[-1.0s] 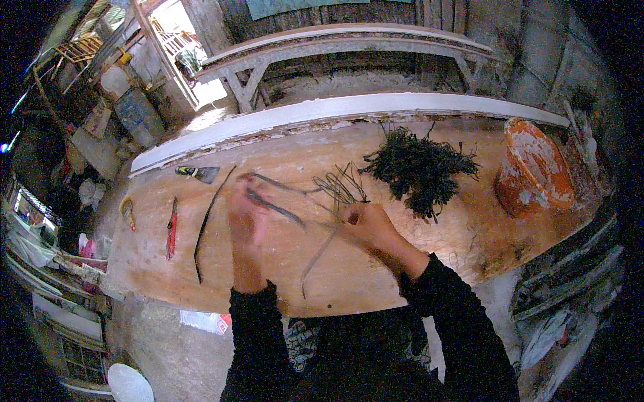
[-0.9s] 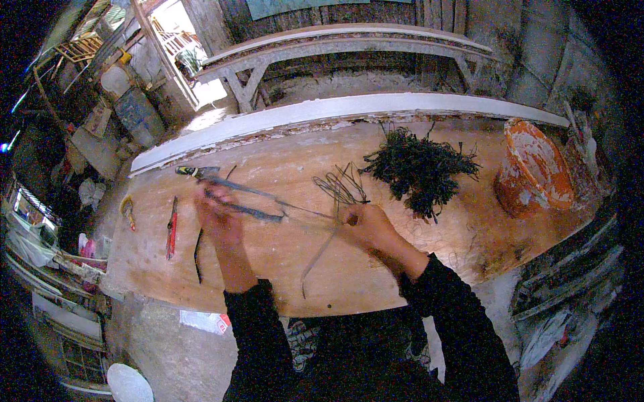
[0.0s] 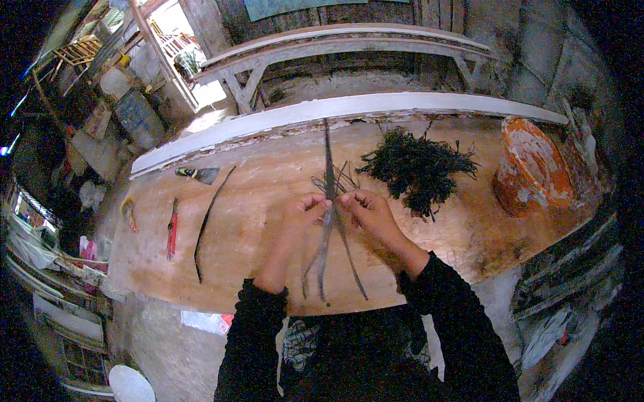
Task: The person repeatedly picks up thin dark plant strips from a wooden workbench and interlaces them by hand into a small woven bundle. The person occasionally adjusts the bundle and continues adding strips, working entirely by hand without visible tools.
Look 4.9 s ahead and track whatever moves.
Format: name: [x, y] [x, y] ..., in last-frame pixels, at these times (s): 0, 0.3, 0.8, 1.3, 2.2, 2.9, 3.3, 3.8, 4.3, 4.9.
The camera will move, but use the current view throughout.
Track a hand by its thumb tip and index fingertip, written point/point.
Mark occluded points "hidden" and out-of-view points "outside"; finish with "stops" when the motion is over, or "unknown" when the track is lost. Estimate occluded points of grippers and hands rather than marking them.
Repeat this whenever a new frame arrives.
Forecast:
dark flat leaf strip: [329, 206] [335, 206] [340, 208] [342, 213] [187, 217] [347, 205] [335, 199] [336, 184] [338, 173] [322, 159]
left hand: [328, 202]/[329, 201] [332, 206]/[332, 203] [338, 211]/[336, 210] [338, 212]/[337, 213] [172, 204]/[177, 200] [311, 199]/[312, 196] [291, 189]/[292, 184] [289, 190]/[288, 185] [289, 196]/[288, 192] [318, 180]/[324, 181]
right hand: [343, 203]/[342, 202] [340, 209]/[341, 213] [345, 208]/[346, 208] [345, 213]/[350, 213] [345, 224]/[348, 220] [376, 169]/[351, 185] [348, 201]/[343, 209] [368, 175]/[363, 182] [390, 163]/[381, 156] [348, 183]/[345, 181]

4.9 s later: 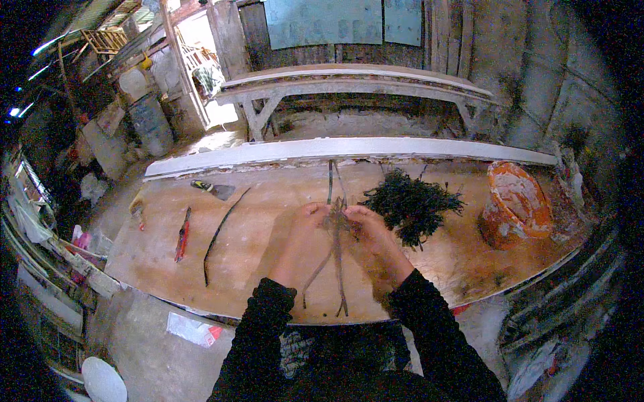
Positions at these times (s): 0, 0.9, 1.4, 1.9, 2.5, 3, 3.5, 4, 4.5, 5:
dark flat leaf strip: [333, 191] [340, 196] [345, 198] [332, 201] [326, 201] [323, 200] [331, 202] [350, 198] [347, 213] [345, 216]
left hand: [328, 208]/[332, 210] [339, 218]/[339, 213] [342, 218]/[340, 215] [335, 213]/[337, 216] [334, 212]/[337, 213] [333, 210]/[335, 211] [338, 214]/[336, 214] [340, 216]/[338, 214] stops
right hand: [353, 213]/[351, 211] [345, 222]/[346, 220] [345, 222]/[348, 222] [345, 224]/[345, 220] [346, 224]/[347, 221] [347, 222]/[345, 219] [344, 221]/[345, 225] [350, 218]/[350, 218] [349, 226]/[349, 220] [349, 223]/[350, 218]

